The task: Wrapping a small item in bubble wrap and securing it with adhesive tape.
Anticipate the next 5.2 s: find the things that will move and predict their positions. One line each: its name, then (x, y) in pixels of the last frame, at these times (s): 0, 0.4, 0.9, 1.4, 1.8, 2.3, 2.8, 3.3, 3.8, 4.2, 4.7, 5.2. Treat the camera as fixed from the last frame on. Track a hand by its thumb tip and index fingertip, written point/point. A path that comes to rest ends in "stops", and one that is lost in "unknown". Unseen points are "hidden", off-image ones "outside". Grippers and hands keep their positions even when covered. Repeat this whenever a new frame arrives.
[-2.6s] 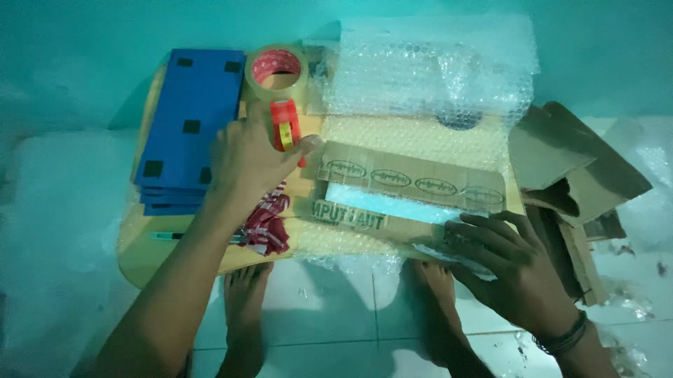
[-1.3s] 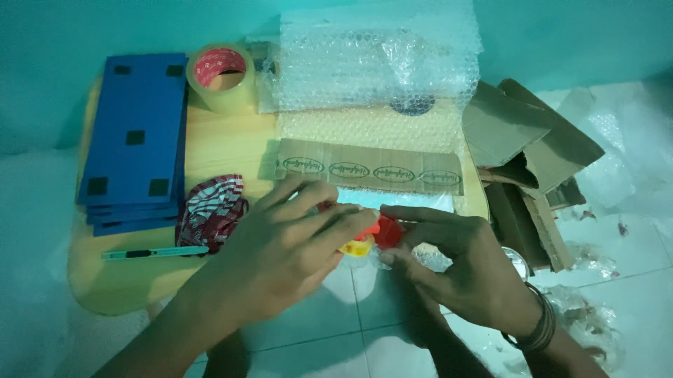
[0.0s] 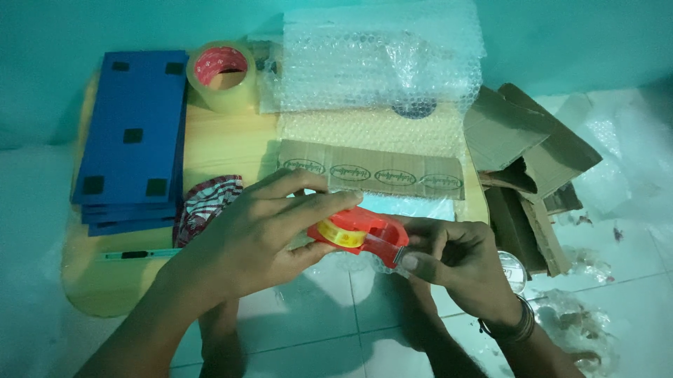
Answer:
red tape dispenser: (360, 234) (358, 231) (367, 241) (347, 226) (239, 148) (218, 150) stops
piece of clear tape: hidden hidden hidden (401, 236) (416, 236) (398, 264) (357, 245) (280, 223) (304, 212) (314, 201) (316, 194) (311, 192)
left hand: (322, 246)/(353, 189) (322, 244)/(354, 188) (326, 254)/(359, 199) (321, 246)/(337, 190) (235, 177)/(224, 120) (303, 226)/(303, 172) (343, 245)/(338, 248) (272, 260)/(264, 229) (284, 231)/(283, 221) (300, 203)/(301, 203) (306, 198)/(309, 188) (303, 192)/(306, 183)
right hand: (413, 266)/(433, 268) (408, 266)/(430, 272) (415, 269)/(438, 271) (463, 253)/(468, 259) (429, 251)/(426, 240) (381, 279)/(379, 261) (374, 279)/(365, 245) (293, 287)/(296, 236) (325, 235)/(326, 208) (320, 209)/(326, 193) (319, 205)/(327, 174) (310, 227)/(309, 214)

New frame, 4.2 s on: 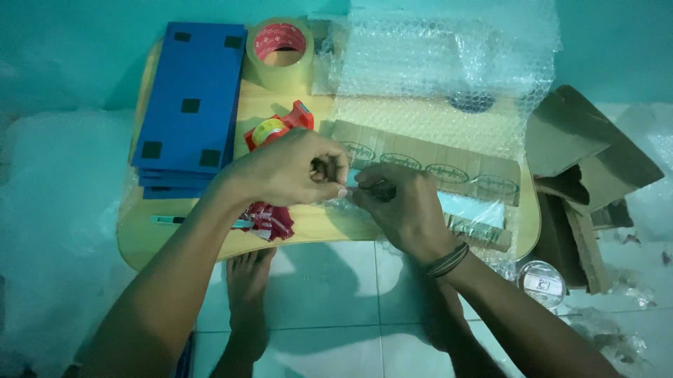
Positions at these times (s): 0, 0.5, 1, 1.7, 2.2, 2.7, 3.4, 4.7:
red tape dispenser: (280, 126) (280, 126) (280, 126) (280, 126) (280, 126) (280, 126) (280, 126) (358, 205)
bubble wrap sheet: (433, 118) (434, 117) (426, 118) (429, 117) (428, 117) (419, 114) stops
piece of clear tape: (351, 189) (352, 182) (348, 180) (346, 166) hidden hidden hidden hidden
left hand: (338, 189)/(339, 189) (342, 185)/(346, 176) (339, 179)/(344, 172) (340, 167)/(343, 150) (341, 165)/(342, 156) (346, 171)/(345, 170) (312, 317)/(311, 317) (319, 210)/(347, 177)
right hand: (356, 198)/(363, 182) (355, 194)/(366, 164) (344, 215)/(343, 202) (340, 216)/(348, 214) (344, 227)/(346, 226) (387, 270)/(389, 264) (425, 289)/(436, 274) (376, 239)/(378, 228)

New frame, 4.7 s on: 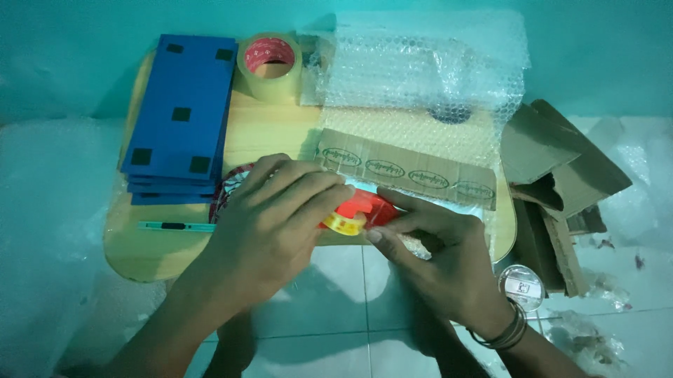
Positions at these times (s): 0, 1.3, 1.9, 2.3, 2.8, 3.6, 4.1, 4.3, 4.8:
red tape dispenser: (360, 213) (362, 222) (373, 228) (312, 161) (283, 128) (285, 137) stops
piece of clear tape: hidden hidden hidden (436, 218) (416, 232) (433, 226) (388, 217) (391, 205) (401, 208)
left hand: (320, 219)/(348, 186) (326, 235)/(346, 187) (339, 243)/(356, 192) (288, 182)/(293, 132) (277, 152)/(256, 94) (432, 231)/(425, 233) (386, 236)/(379, 220) (385, 213)/(383, 205) (395, 211)/(389, 209)
right hand: (375, 247)/(377, 236) (411, 252)/(428, 259) (429, 244)/(443, 250) (490, 231)/(454, 230) (416, 251)/(413, 237) (461, 244)/(448, 172) (402, 241)/(403, 219) (401, 225)/(408, 204) (404, 219)/(414, 201)

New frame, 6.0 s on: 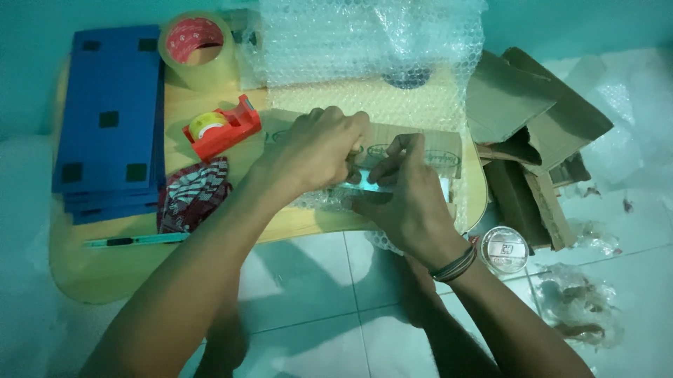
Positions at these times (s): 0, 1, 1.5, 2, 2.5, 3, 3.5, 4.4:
red tape dispenser: (223, 128) (223, 128) (223, 128) (224, 114) (386, 218) (397, 221) stops
bubble wrap sheet: (366, 98) (374, 90) (365, 91) (369, 86) (362, 85) (367, 89) stops
left hand: (340, 157)/(350, 151) (370, 178)/(364, 160) (383, 205)/(384, 190) (243, 142)/(187, 81) (374, 244)/(379, 193) (376, 238)/(380, 210) (363, 237)/(390, 199) (366, 234)/(391, 193)
right hand: (352, 201)/(389, 147) (402, 242)/(410, 225) (411, 204)/(409, 189) (408, 205)/(405, 191) (416, 214)/(407, 183) (421, 234)/(420, 222) (419, 267)/(417, 244) (449, 248)/(473, 266)

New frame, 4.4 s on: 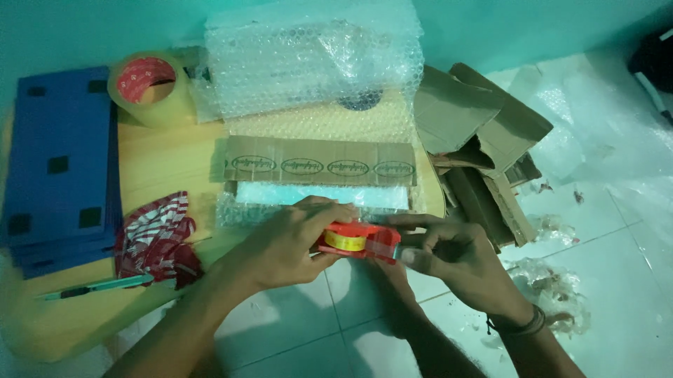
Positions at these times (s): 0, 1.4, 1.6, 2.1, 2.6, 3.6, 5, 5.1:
red tape dispenser: (359, 242) (354, 237) (352, 237) (343, 212) (187, 178) (148, 168) stops
piece of clear tape: hidden (404, 226) (417, 202) (412, 199) (408, 200) (404, 195) (385, 217) (390, 214)
left hand: (332, 254)/(351, 211) (347, 250)/(345, 214) (348, 257)/(348, 216) (342, 246)/(339, 205) (197, 205)/(166, 163) (361, 207)/(364, 166) (378, 234)/(370, 236) (381, 217)/(371, 225)
right hand: (410, 260)/(434, 274) (458, 222)/(448, 238) (444, 246)/(451, 209) (410, 257)/(418, 195) (417, 236)/(414, 202) (415, 229)/(425, 180) (395, 240)/(396, 208) (397, 231)/(404, 194)

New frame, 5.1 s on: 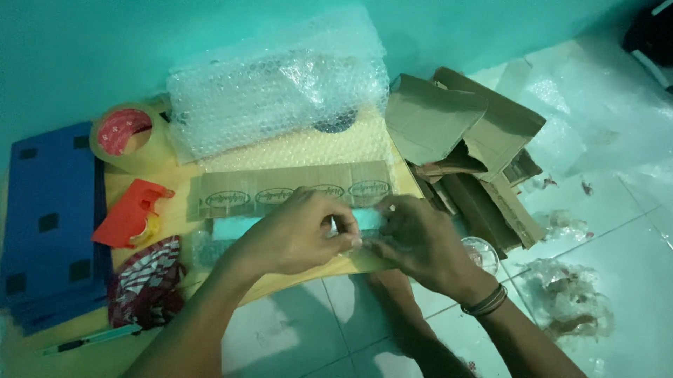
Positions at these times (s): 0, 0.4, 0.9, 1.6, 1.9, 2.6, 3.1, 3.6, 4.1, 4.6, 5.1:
flat cardboard-wrapped item: (292, 197) (292, 197) (292, 197) (292, 197) (292, 197) (292, 197) (291, 210) (304, 256) (299, 230) (305, 224) (300, 218)
bubble wrap sheet: (286, 140) (288, 139) (283, 142) (280, 148) (280, 150) (259, 151) (265, 146) (263, 174) (264, 167) (280, 174) (287, 171)
piece of clear tape: (360, 233) (358, 225) (356, 225) (350, 214) (353, 204) hidden hidden hidden hidden hidden hidden
left hand: (350, 237)/(342, 247) (353, 226)/(347, 231) (348, 210)/(344, 231) (339, 204)/(344, 202) (343, 197)/(345, 191) (195, 222)/(175, 212) (255, 302)/(242, 244) (221, 325)/(238, 294) (196, 247)/(204, 215) (217, 205)/(223, 197) (216, 155)/(212, 166)
right hand: (374, 247)/(377, 209) (379, 240)/(379, 199) (355, 253)/(375, 190) (352, 253)/(372, 189) (358, 249)/(376, 186) (395, 254)/(395, 214) (363, 289)/(351, 244) (401, 297)/(378, 276) (393, 210)/(375, 193) (349, 175)/(349, 148) (354, 145)/(354, 120)

